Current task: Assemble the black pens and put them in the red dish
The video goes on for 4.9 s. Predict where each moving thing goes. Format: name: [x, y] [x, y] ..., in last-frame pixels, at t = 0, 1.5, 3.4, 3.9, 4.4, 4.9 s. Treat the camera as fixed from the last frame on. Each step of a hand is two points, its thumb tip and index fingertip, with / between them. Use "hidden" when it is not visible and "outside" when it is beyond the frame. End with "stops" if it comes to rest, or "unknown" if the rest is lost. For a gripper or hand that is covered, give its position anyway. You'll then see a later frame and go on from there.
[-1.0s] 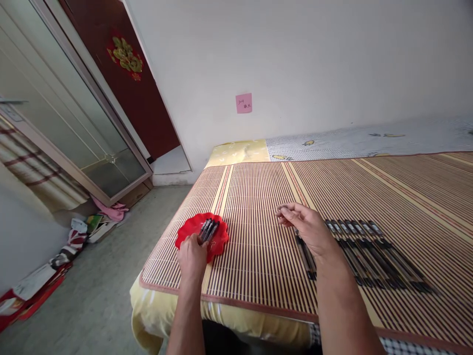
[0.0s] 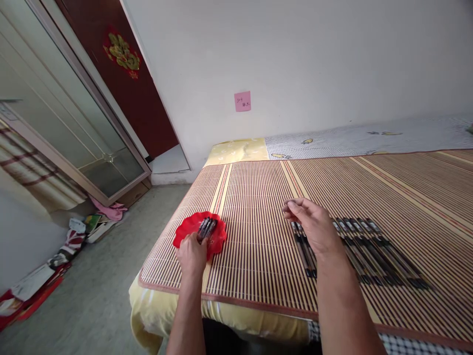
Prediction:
black pen barrel: [305, 255] [305, 255] [305, 255] [273, 243] [282, 240] [284, 241]
left hand: [205, 238]/[202, 242] [205, 238]/[202, 239] [237, 230]/[235, 235] [313, 284]/[308, 254] [297, 265]/[296, 254] [295, 270]/[296, 264]
right hand: [287, 201]/[284, 205] [287, 202]/[284, 204] [293, 237]/[294, 238] [305, 220]/[302, 225] [304, 225]/[300, 230] [295, 236]/[295, 240]

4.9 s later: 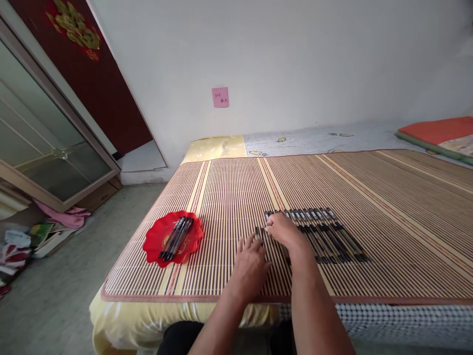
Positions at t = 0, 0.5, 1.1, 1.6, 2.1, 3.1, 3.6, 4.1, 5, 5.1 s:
black pen barrel: [257, 236] [245, 238] [235, 230] [234, 229] [238, 229] [238, 228] [238, 233] [238, 231] [247, 230] [247, 230]
thin pen refill: [263, 240] [253, 238] [256, 222] [261, 200] [267, 196] [245, 208] [244, 208] hidden hidden hidden
left hand: [268, 261]/[269, 255] [250, 251]/[247, 249] [235, 239]/[230, 239] [233, 235]/[233, 238] [236, 236]/[238, 239] [239, 231]/[240, 237] [242, 232]/[245, 238] [243, 230]/[244, 237] [249, 233]/[250, 241] [250, 233]/[250, 241]
right hand: [269, 229]/[269, 233] [254, 237]/[258, 238] [253, 230]/[254, 233] [262, 199]/[264, 202] [266, 195]/[267, 199] [256, 204]/[249, 202] [243, 209]/[242, 215] [248, 205]/[240, 209] [258, 202]/[252, 202] [258, 203]/[252, 203]

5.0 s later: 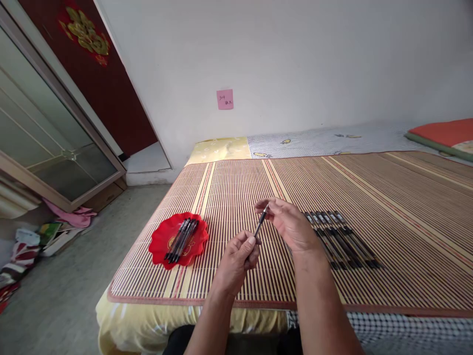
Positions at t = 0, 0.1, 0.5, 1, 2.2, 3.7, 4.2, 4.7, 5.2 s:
black pen barrel: [256, 233] [257, 233] [258, 233] [258, 232] [256, 233] [245, 226] [250, 229] [248, 228] [212, 220]
pen cap: hidden hidden hidden hidden hidden [263, 217] [268, 200] [258, 211] [218, 206]
left hand: [257, 236]/[258, 244] [258, 235]/[258, 244] [258, 236]/[258, 244] [258, 236]/[259, 245] [262, 239]/[255, 247] [247, 231]/[246, 233] [250, 233]/[248, 238] [247, 232]/[247, 237] [209, 229]/[209, 231]
right hand: [266, 204]/[260, 204] [266, 206]/[260, 205] [269, 204]/[261, 204] [267, 208]/[261, 207] [263, 209]/[260, 212] [260, 220]/[260, 219] [267, 199]/[269, 199] [253, 213]/[256, 214] [258, 204]/[254, 207]

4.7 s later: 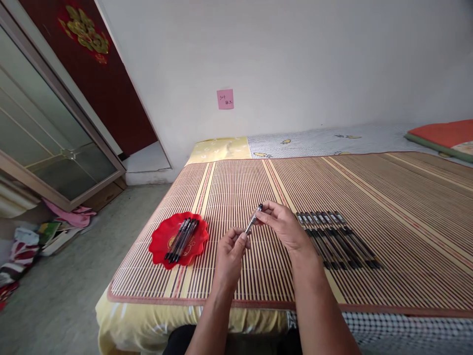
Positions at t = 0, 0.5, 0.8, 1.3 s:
black pen barrel: [248, 228] [212, 220] [181, 234] [183, 234]
pen cap: [258, 211] [218, 206] [186, 223] [187, 225]
left hand: [247, 232]/[246, 237] [209, 229]/[209, 231] [173, 239]/[175, 240] [176, 242]/[177, 239]
right hand: [253, 213]/[256, 214] [258, 204]/[254, 207] [256, 207]/[254, 211] [253, 210]/[252, 214]

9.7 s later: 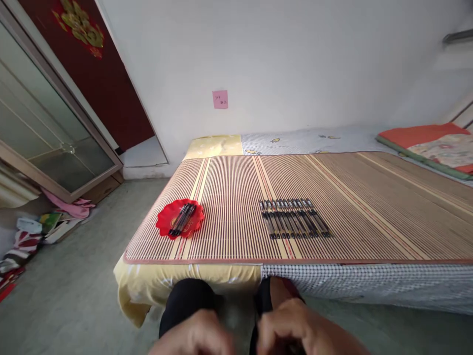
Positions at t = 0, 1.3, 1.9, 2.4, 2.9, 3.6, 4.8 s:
black pen barrel: [269, 227] [267, 222] [262, 224] [255, 221] [246, 217] [230, 211] [228, 207]
thin pen refill: hidden hidden hidden hidden [260, 220] [260, 220] [241, 210]
left hand: [213, 328]/[217, 339] [242, 282]/[241, 292] [246, 287]/[243, 295] [244, 280]/[241, 287] [245, 218]/[240, 224] [239, 215]/[235, 222] [240, 215]/[241, 219]
right hand: outside [270, 235]/[270, 233] [263, 235]/[264, 233] [254, 232]/[254, 230] [250, 233]/[245, 231] [246, 227]/[245, 230] [239, 221]/[241, 228]

